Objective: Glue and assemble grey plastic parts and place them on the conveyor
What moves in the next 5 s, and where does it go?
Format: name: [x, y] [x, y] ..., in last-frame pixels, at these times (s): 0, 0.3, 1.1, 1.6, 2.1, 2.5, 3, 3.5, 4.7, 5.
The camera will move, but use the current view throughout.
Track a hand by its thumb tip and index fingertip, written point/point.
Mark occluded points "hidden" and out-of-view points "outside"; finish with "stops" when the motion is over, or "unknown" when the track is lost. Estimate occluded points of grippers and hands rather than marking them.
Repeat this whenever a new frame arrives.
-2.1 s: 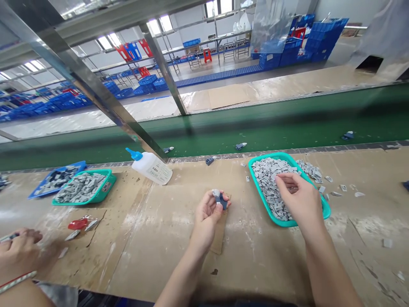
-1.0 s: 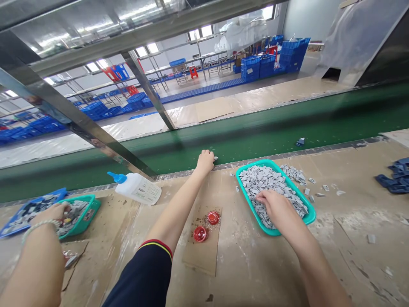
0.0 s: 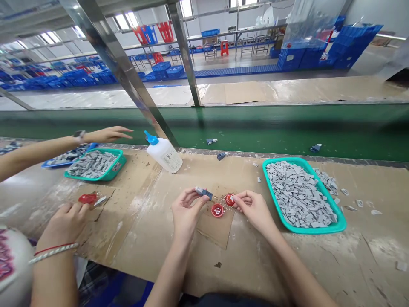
blue and grey plastic part: [204, 193] [214, 198] [236, 199] [252, 175] [252, 132] [236, 136] stops
blue and grey plastic part: [316, 148] [316, 148] [316, 148] [316, 148] [316, 148] [267, 140] [243, 146] [209, 191] [259, 184] [266, 176]
small grey plastic piece: hidden hidden hidden hidden hidden [254, 185] [236, 195] [235, 195] [250, 193] hidden
left hand: [209, 197]/[201, 190] [221, 201]/[213, 194] [235, 206]/[229, 201] [229, 184]/[230, 174] [232, 144]/[237, 139] [264, 144]/[263, 140] [232, 153]/[233, 147] [208, 197]/[202, 190] [252, 200]/[248, 185] [245, 184]/[245, 175]
right hand: [233, 196]/[234, 201] [236, 196]/[235, 200] [237, 202]/[241, 204] [280, 183]/[279, 182] [282, 182]/[283, 185] [261, 186]/[256, 185] [236, 194]/[237, 195] [235, 195]/[237, 199] [253, 193]/[252, 198] [281, 184]/[280, 185]

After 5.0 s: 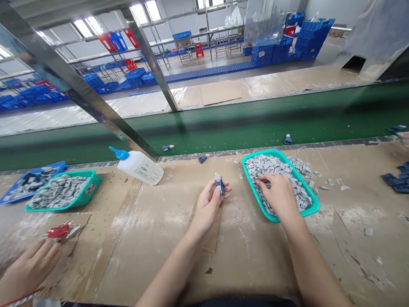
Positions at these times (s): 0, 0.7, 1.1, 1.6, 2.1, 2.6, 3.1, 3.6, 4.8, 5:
blue and grey plastic part: [220, 184] [205, 154] [208, 140] [174, 149] [174, 149] [174, 149] [174, 149] [174, 149] hidden hidden
blue and grey plastic part: [288, 139] [288, 139] [288, 139] [249, 141] [215, 143] [186, 206] [202, 209] [191, 162] [143, 160] [143, 160]
blue and grey plastic part: [202, 159] [202, 159] [202, 159] [202, 159] [202, 159] [202, 159] [202, 159] [202, 159] [195, 178] [190, 190]
small grey plastic piece: hidden hidden hidden [218, 195] [215, 201] [214, 202] [216, 209] hidden hidden hidden
small grey plastic piece: hidden hidden hidden hidden hidden hidden hidden hidden [228, 194] [216, 202]
left hand: [222, 188]/[223, 177] [208, 158]/[209, 149] [208, 144]/[210, 136] [261, 143]/[255, 142] [221, 149]/[220, 142] [202, 209]/[196, 201] [214, 213]/[211, 202] [195, 166]/[197, 156] [195, 180]/[197, 171] [189, 193]/[189, 185]
right hand: [260, 180]/[260, 181] [260, 182]/[261, 186] [259, 178]/[259, 181] [220, 197]/[217, 196] [217, 200]/[218, 203] [216, 202]/[216, 204] [215, 209]/[221, 211] [263, 179]/[268, 177] [229, 193]/[232, 196] [216, 201]/[219, 204]

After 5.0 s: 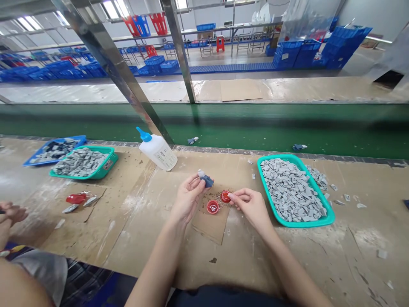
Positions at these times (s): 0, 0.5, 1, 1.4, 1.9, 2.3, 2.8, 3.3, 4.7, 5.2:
blue and grey plastic part: [206, 179] [210, 190] [225, 195] [235, 195] [264, 172] [237, 144] [227, 139] [213, 133] stops
blue and grey plastic part: [299, 147] [299, 147] [299, 147] [299, 147] [299, 147] [299, 147] [299, 147] [243, 142] [252, 188] [245, 165]
small grey plastic piece: hidden hidden hidden hidden hidden hidden [251, 180] [228, 192] [243, 193] hidden
left hand: [207, 181]/[206, 174] [213, 193]/[209, 186] [229, 200]/[224, 189] [236, 202]/[235, 192] [244, 185]/[247, 173] [227, 148]/[230, 145] [238, 137]/[241, 134] [240, 145]/[238, 142] [244, 197]/[241, 188] [237, 174]/[234, 161]
right hand: [230, 193]/[231, 198] [231, 193]/[232, 196] [234, 196]/[235, 200] [236, 199]/[240, 198] [265, 175]/[260, 180] [277, 176]/[279, 177] [254, 182]/[249, 179] [228, 192]/[229, 195] [244, 192]/[243, 192] [267, 177]/[265, 178]

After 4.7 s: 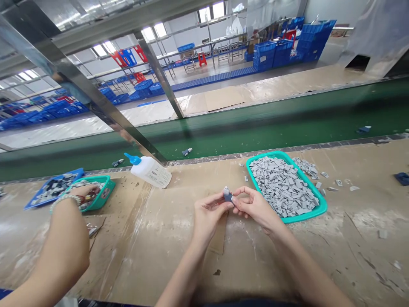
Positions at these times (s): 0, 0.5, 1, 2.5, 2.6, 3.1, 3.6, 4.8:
blue and grey plastic part: [228, 195] [235, 170] [213, 150] [166, 153] stops
blue and grey plastic part: [364, 129] [364, 129] [364, 129] [364, 129] [364, 129] [364, 129] [364, 129] [244, 132]
small grey plastic piece: hidden hidden hidden [222, 201] [221, 201] [219, 202] [226, 197] [233, 189]
left hand: [233, 203]/[230, 194] [223, 181]/[221, 169] [221, 156]/[222, 148] [194, 191]/[197, 182] [190, 189]/[193, 179] [190, 190]/[192, 180] [191, 181]/[190, 170] [239, 149]/[243, 143]
right hand: [232, 198]/[234, 198] [252, 179]/[252, 179] [258, 179]/[261, 179] [223, 201]/[225, 203] [222, 201]/[225, 203] [219, 203]/[224, 206] [228, 197]/[230, 200] [235, 189]/[237, 191]

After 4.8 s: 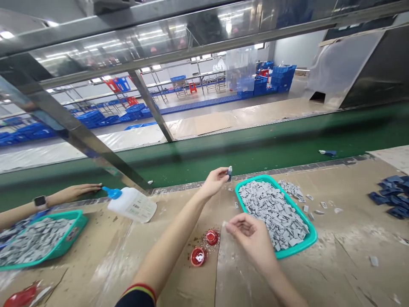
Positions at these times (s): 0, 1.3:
blue and grey plastic part: [228, 173] [197, 257]
left hand: [230, 176]/[233, 170] [222, 224]/[219, 206]

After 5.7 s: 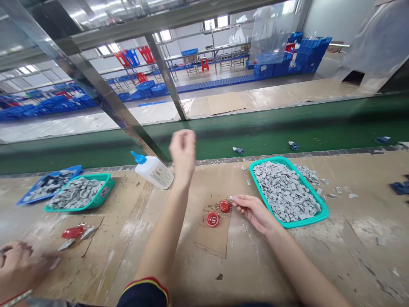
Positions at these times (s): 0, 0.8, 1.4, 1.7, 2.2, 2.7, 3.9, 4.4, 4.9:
blue and grey plastic part: [238, 151] [228, 149] [221, 205] [232, 206] [238, 199] [214, 161] [201, 152] stops
blue and grey plastic part: [293, 146] [293, 146] [293, 146] [293, 146] [293, 146] [293, 146] [213, 170] [196, 200] [219, 206]
small grey plastic piece: [231, 198] [232, 199] [233, 205] [233, 207] hidden hidden hidden hidden hidden
left hand: [188, 139]/[191, 136] [230, 150]/[227, 153] [220, 208]/[217, 198] [230, 210]/[227, 201] [238, 209]/[235, 195] [212, 164]/[214, 162] [206, 168]/[211, 165] [201, 203]/[200, 196] [223, 210]/[221, 202]
right hand: [235, 199]/[233, 201] [235, 200]/[235, 202] [238, 207]/[237, 207] [237, 208]/[237, 209] [236, 205]/[238, 207] [268, 184]/[265, 183] [229, 203]/[230, 206] [226, 205]/[228, 207] [232, 203]/[234, 207]

